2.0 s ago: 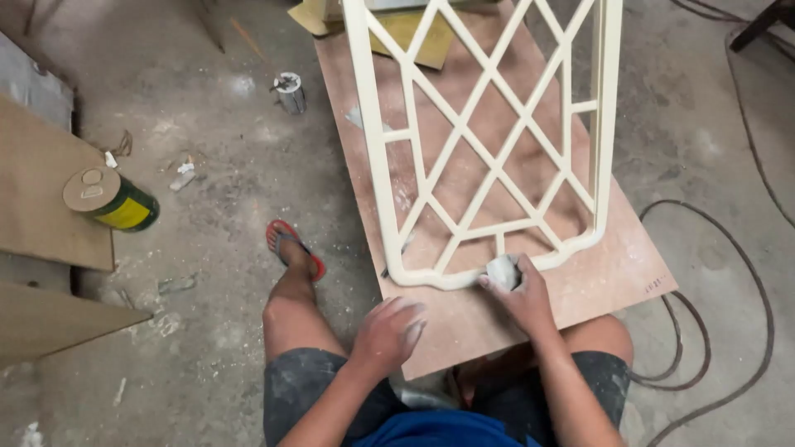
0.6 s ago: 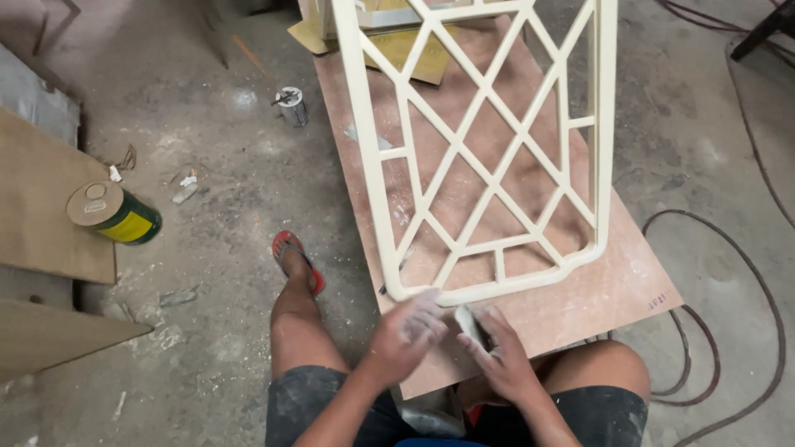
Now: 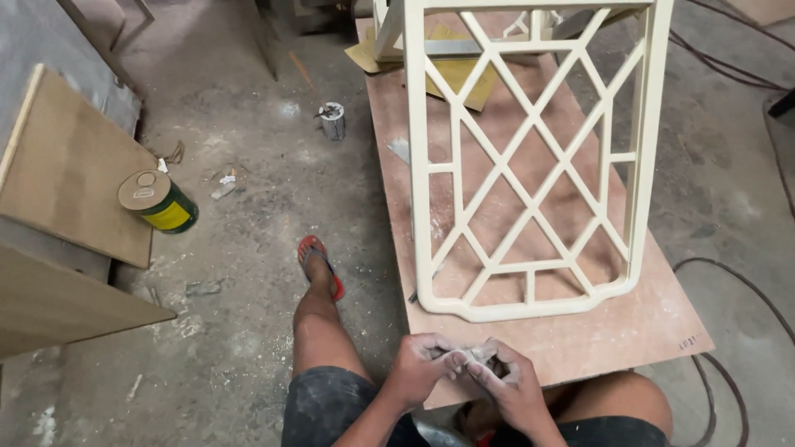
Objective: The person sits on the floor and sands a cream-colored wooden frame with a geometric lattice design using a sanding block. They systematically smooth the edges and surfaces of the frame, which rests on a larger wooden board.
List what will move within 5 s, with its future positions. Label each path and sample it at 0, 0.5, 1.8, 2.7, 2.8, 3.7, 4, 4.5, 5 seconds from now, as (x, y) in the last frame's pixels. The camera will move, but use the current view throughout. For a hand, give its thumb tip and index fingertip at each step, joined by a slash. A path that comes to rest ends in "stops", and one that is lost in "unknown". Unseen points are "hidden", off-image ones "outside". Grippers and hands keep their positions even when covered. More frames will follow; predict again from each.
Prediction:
folded gray sandpaper: (476, 356) (518, 303) (504, 278) (499, 272) (494, 267) (561, 344) (532, 307) (502, 289) (451, 279)
left hand: (465, 353)/(462, 358) (427, 228)/(398, 197) (430, 204)/(430, 225) (428, 205)/(429, 227) (427, 203)/(428, 224) (496, 321)/(494, 268) (449, 233)/(443, 196) (442, 256)/(414, 231) (424, 224)/(424, 239)
right hand: (470, 364)/(469, 364) (502, 299)/(521, 312) (492, 277)/(508, 288) (487, 271)/(503, 280) (482, 267)/(498, 274) (546, 346)/(559, 330) (514, 314)/(532, 293) (485, 293)/(508, 269) (439, 272)/(459, 286)

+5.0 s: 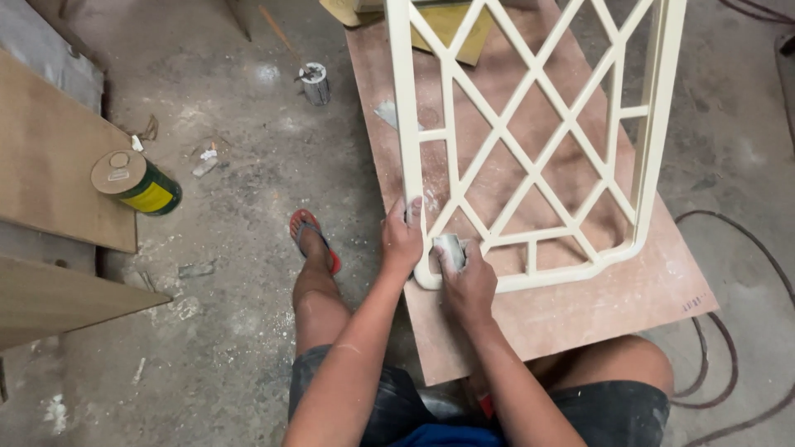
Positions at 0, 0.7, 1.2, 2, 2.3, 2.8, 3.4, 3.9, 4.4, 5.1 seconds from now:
folded gray sandpaper: (450, 252) (441, 258) (440, 240) (427, 139) outside outside (413, 25) outside (420, 11) outside
left hand: (418, 196)/(419, 212) (417, 195)/(416, 210) (411, 200)/(421, 201) (411, 204)/(418, 200) (413, 203)/(426, 209) (409, 192)/(400, 164) (410, 197)/(400, 169) (408, 201)/(400, 176) stops
right hand: (437, 246)/(458, 259) (429, 248)/(445, 262) (429, 227)/(441, 242) (422, 135)/(423, 155) outside/(434, 7) outside/(417, 5) (407, 6)/(426, 37) outside/(432, 2) (416, 6)/(413, 23) outside

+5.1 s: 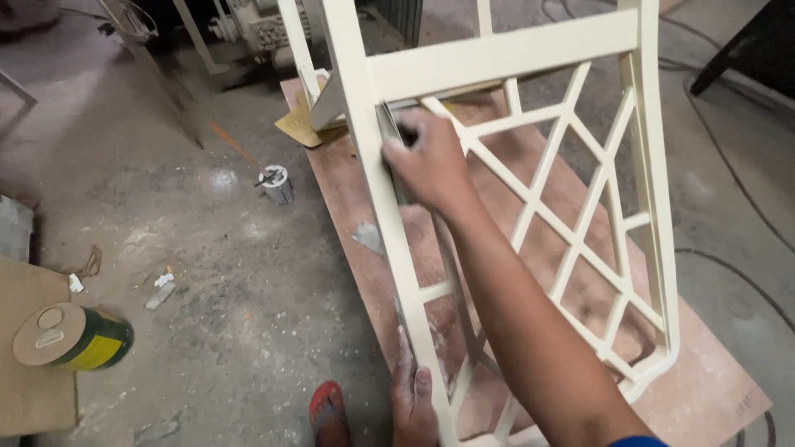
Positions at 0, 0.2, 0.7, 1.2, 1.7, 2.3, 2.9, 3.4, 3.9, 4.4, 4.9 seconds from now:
folded gray sandpaper: (393, 137) (406, 208) (434, 315) (446, 374) (452, 398) (463, 410) (466, 414) (470, 413) (491, 430) (489, 436) (469, 415)
left hand: (422, 367)/(401, 330) (415, 366)/(397, 330) (413, 369)/(400, 331) (413, 368)/(398, 328) (405, 372)/(412, 332) (403, 371)/(421, 341) (405, 372)/(432, 347) (402, 374)/(434, 355) (410, 377)/(439, 365) (406, 375)/(438, 368) (406, 386)/(437, 372)
right hand: (390, 140)/(380, 147) (406, 213)/(407, 225) (428, 321)/(436, 333) (444, 403)/(451, 382) (441, 425)/(450, 420) (457, 439)/(470, 440) (457, 440)/outside outside/(482, 446) outside outside/(482, 444) outside/(470, 426)

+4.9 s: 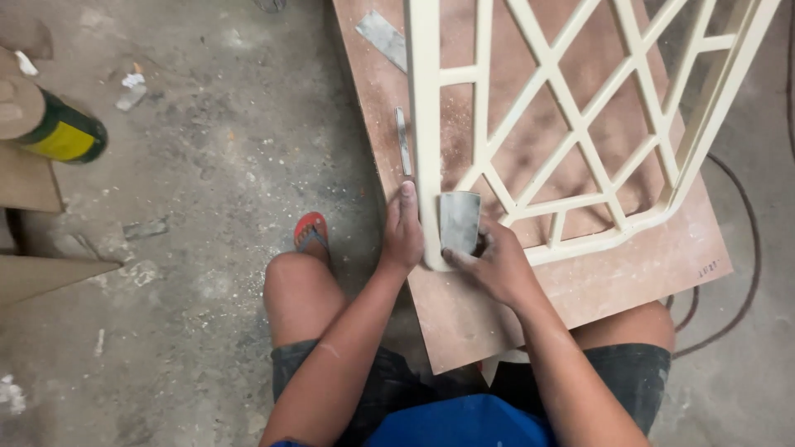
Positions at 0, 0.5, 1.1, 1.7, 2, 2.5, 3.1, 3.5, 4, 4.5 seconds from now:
folded gray sandpaper: (460, 223) (459, 221) (457, 221) (460, 221) (460, 223) (456, 220) (455, 218) (460, 226) (462, 223) (554, 244)
left hand: (401, 186)/(435, 183) (400, 203)/(426, 226) (407, 203)/(423, 230) (408, 205)/(422, 233) (407, 204)/(422, 233) (406, 205)/(422, 233) (407, 206)/(422, 234) (407, 204)/(424, 233) (407, 205)/(423, 235) (426, 274)/(439, 239)
right hand: (442, 252)/(457, 235) (443, 253)/(458, 233) (445, 256)/(459, 237) (442, 252)/(464, 241) (444, 255)/(464, 247) (440, 250)/(459, 237) (443, 251)/(463, 244) (439, 257)/(459, 248) (440, 253)/(461, 243) (524, 265)/(532, 273)

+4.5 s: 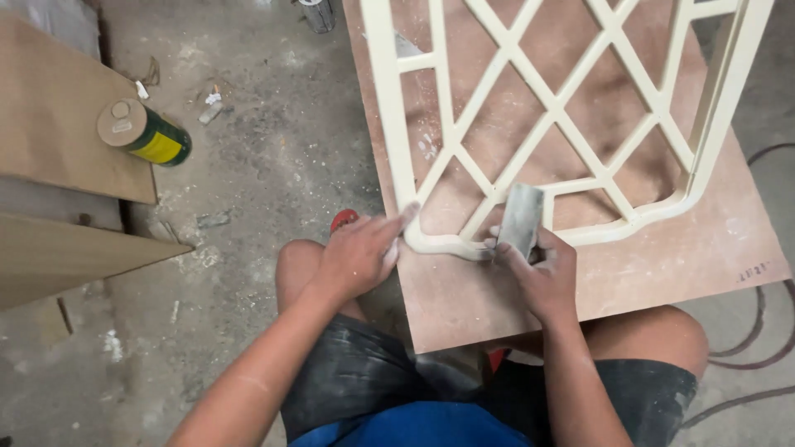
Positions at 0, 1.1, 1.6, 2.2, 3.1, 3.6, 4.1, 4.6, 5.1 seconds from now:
folded gray sandpaper: (520, 220) (442, 202) (448, 244) (451, 230) (458, 222) (448, 212) (446, 210) (448, 210) (451, 220)
left hand: (396, 246)/(411, 215) (399, 204)/(405, 222) (400, 220)/(399, 221) stops
right hand: (487, 239)/(500, 249) (431, 227)/(448, 229) (423, 250)/(435, 239) (412, 240)/(430, 229) (427, 246)/(446, 235) (419, 237)/(436, 232) (420, 237)/(432, 233) (428, 240)/(441, 227) (432, 247)/(446, 232)

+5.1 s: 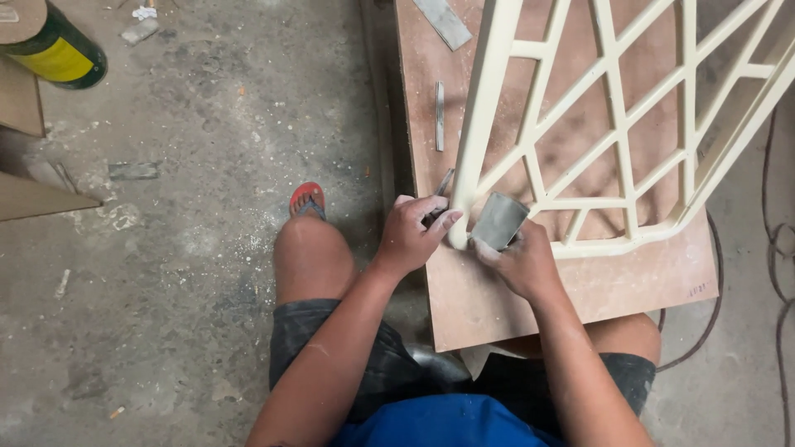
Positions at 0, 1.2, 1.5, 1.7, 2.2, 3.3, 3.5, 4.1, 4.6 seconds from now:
folded gray sandpaper: (498, 221) (500, 208) (507, 221) (505, 219) (497, 206) (589, 216) (597, 236) (506, 275) (459, 217)
left hand: (461, 216)/(450, 215) (458, 214)/(448, 215) (460, 213)/(448, 214) (461, 212)/(448, 215) (461, 214)/(450, 214) (468, 211)/(459, 200) (454, 234)/(471, 211) (504, 287)/(486, 255) (480, 219)/(451, 220)
right hand: (475, 246)/(488, 233) (466, 235)/(482, 223) (464, 239)/(484, 230) (465, 236)/(486, 226) (466, 232)/(484, 218) (554, 223)/(560, 223) (572, 249)/(566, 238) (503, 295)/(521, 290) (535, 226)/(575, 203)

